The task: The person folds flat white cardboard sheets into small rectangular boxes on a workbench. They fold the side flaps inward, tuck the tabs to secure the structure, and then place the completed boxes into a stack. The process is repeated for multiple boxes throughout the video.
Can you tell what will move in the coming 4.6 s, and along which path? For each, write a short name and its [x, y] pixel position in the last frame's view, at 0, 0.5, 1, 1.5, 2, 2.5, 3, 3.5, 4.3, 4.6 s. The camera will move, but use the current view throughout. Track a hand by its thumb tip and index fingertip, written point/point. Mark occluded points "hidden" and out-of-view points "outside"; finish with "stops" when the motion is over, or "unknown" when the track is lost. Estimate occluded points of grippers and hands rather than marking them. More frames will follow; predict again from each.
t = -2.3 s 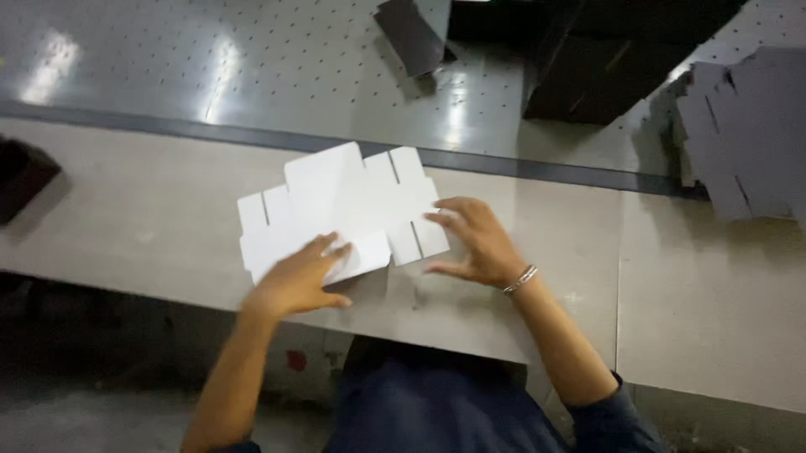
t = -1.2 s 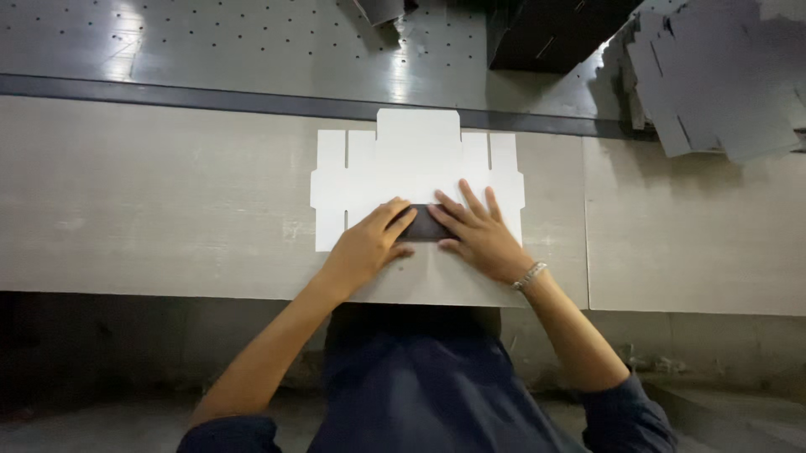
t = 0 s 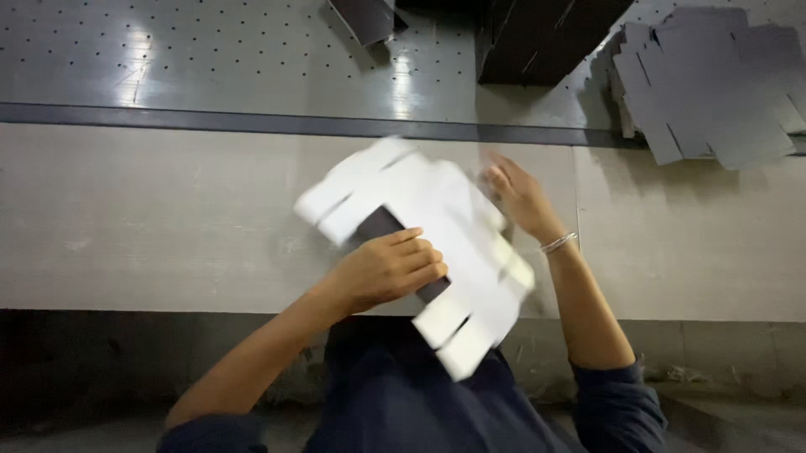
white and black cardboard box blank: [422, 245] [430, 194] [423, 215] [422, 201] [421, 198] [421, 198] [416, 190] [415, 190] [419, 200] [429, 225]
left hand: [436, 277]/[440, 268] [430, 295]/[450, 218] [410, 254]/[436, 245] [403, 209]/[376, 167] [440, 264]/[436, 191] [393, 275]/[402, 251] [413, 232]/[408, 216] [412, 239]/[408, 212] [438, 226]/[434, 181] [414, 252]/[431, 243]
right hand: [486, 171]/[485, 155] [494, 233]/[515, 220] [481, 260]/[465, 239] [453, 206]/[477, 174] [430, 210]/[445, 169] [470, 260]/[451, 254] [445, 227]/[441, 199] [421, 239]/[432, 206] [433, 192]/[440, 184] [472, 187]/[479, 175]

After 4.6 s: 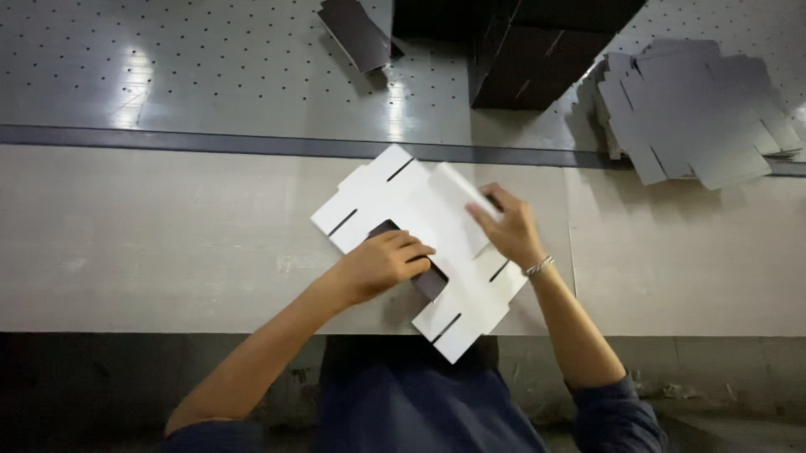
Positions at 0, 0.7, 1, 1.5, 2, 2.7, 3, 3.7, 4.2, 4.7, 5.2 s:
white and black cardboard box blank: [426, 245] [434, 246] [435, 232] [433, 223] [433, 224] [433, 192] [428, 191] [429, 188] [428, 186] [462, 226] [456, 216]
left hand: [411, 272]/[428, 263] [390, 344]/[418, 286] [385, 285]/[399, 275] [411, 276]/[424, 259] [439, 286]/[420, 216] [408, 275]/[408, 266] [414, 244]/[429, 219] [410, 242]/[413, 238] [441, 235]/[435, 193] [403, 238]/[405, 242] [407, 252]/[396, 241]
right hand: [466, 208]/[473, 197] [476, 349]/[455, 281] [482, 317]/[471, 281] [462, 258]/[466, 223] [434, 281]/[453, 219] [458, 275]/[445, 269] [447, 250]/[451, 219] [445, 241]/[446, 239] [434, 221]/[441, 200] [421, 301]/[411, 256] [409, 244]/[414, 238]

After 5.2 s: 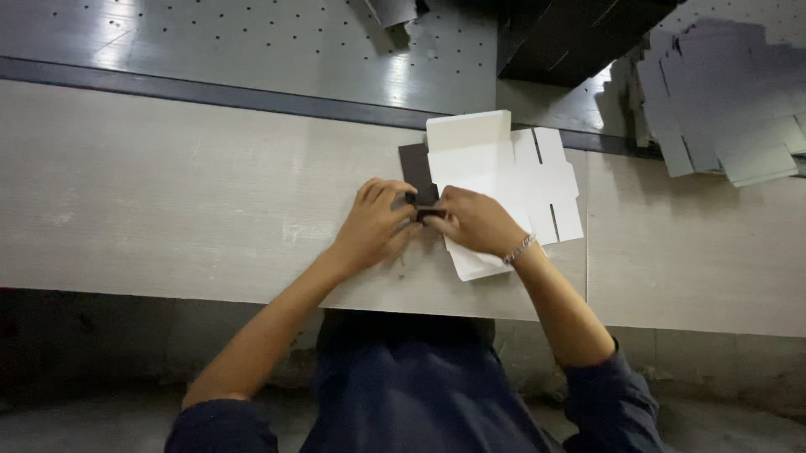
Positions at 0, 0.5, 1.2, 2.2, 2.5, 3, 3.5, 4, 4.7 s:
white and black cardboard box blank: [479, 195] [476, 206] [419, 195] [450, 200] [436, 196] [437, 215] [452, 191] [452, 188] [449, 178]
left hand: [424, 229]/[412, 216] [368, 217]/[419, 194] [468, 266]/[452, 255] [447, 226]/[461, 195] [403, 246]/[404, 206] [397, 321]/[429, 272] [398, 228]/[411, 172] [428, 254]/[444, 215] [408, 250]/[412, 252]
right hand: [427, 222]/[431, 215] [432, 251]/[430, 247] [457, 263]/[466, 239] [507, 207]/[533, 184] [510, 215]/[556, 178] [467, 324]/[449, 275] [488, 240]/[512, 202] [461, 237]/[456, 206] [474, 265]/[461, 256]

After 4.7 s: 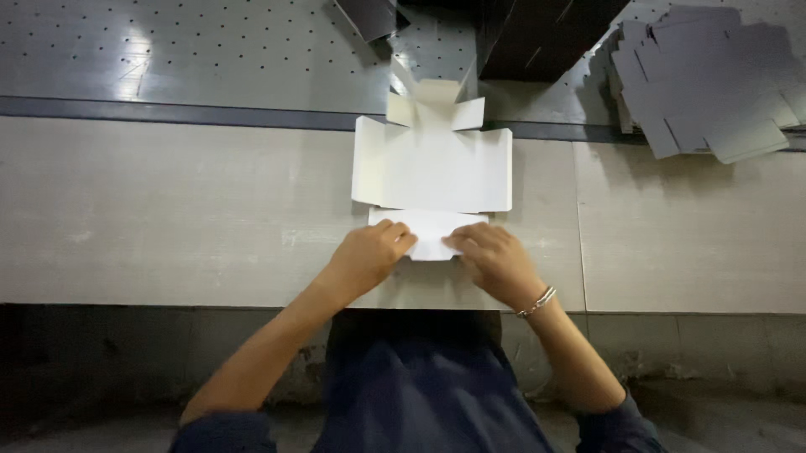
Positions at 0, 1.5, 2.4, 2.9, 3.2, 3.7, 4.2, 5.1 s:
white and black cardboard box blank: [432, 172] [419, 170] [449, 193] [467, 184] [470, 177] [461, 192] [395, 152] [411, 192]
left hand: [399, 244]/[403, 246] [425, 249]/[432, 215] [417, 230]/[417, 234] [405, 223]/[402, 210] [412, 191]/[397, 187] [375, 185]/[412, 165] [383, 213]/[394, 207] [457, 227]/[458, 170]
right hand: [463, 254]/[449, 246] [434, 239]/[436, 204] [444, 279]/[427, 242] [424, 232]/[425, 211] [412, 178]/[431, 156] [424, 228]/[425, 229] [470, 216]/[480, 177] [466, 203]/[487, 196]

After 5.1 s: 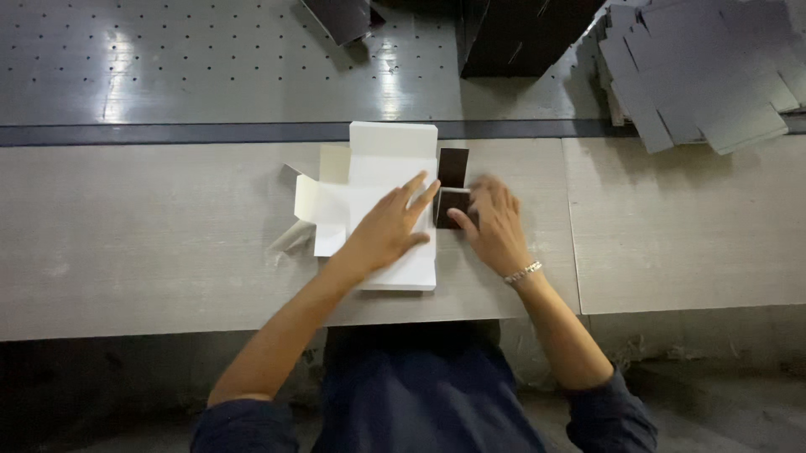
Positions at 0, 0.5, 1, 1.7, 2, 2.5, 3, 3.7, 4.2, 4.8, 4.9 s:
white and black cardboard box blank: [392, 206] [389, 210] [425, 192] [420, 186] [420, 185] [421, 186] [421, 174] [425, 160] [426, 161] [436, 187] [438, 189]
left hand: [440, 243]/[439, 182] [285, 266]/[296, 241] [388, 214]/[408, 206] [402, 198]/[395, 199] [402, 200]/[394, 200] [398, 206]/[410, 195] [376, 222]/[408, 196] [402, 200]/[396, 150] [395, 201]/[392, 188] [410, 224]/[406, 224] [417, 229]/[406, 234]
right hand: [450, 214]/[471, 204] [447, 211]/[468, 200] [465, 188]/[457, 177] [436, 200]/[439, 198] [438, 204]/[439, 199] [445, 227]/[435, 198] [459, 210]/[436, 194] [447, 188]/[452, 167] [448, 203]/[443, 200] [432, 235]/[440, 240] [433, 241]/[434, 239]

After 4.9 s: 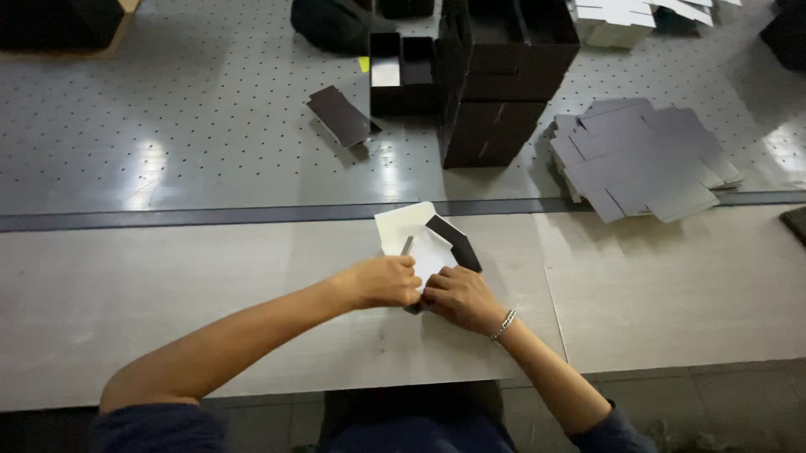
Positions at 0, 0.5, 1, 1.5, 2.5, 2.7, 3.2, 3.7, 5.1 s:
white and black cardboard box blank: [428, 254] [422, 256] [419, 257] [421, 254] [428, 257] [428, 255] [429, 254] [429, 254] [433, 287]
left hand: [411, 290]/[401, 295] [396, 319]/[400, 302] [410, 334]/[406, 300] [407, 314]/[412, 300] [420, 309]/[428, 294] [417, 308]/[427, 295] [427, 305]/[412, 286] [421, 313]/[407, 288] [409, 284]/[413, 278]
right hand: [425, 300]/[426, 298] [434, 299]/[434, 294] [437, 298]/[429, 290] [437, 300]/[431, 290] [447, 328]/[440, 289] [450, 301]/[442, 293] [440, 298]/[429, 294] [435, 315]/[425, 299] [437, 285]/[442, 281]

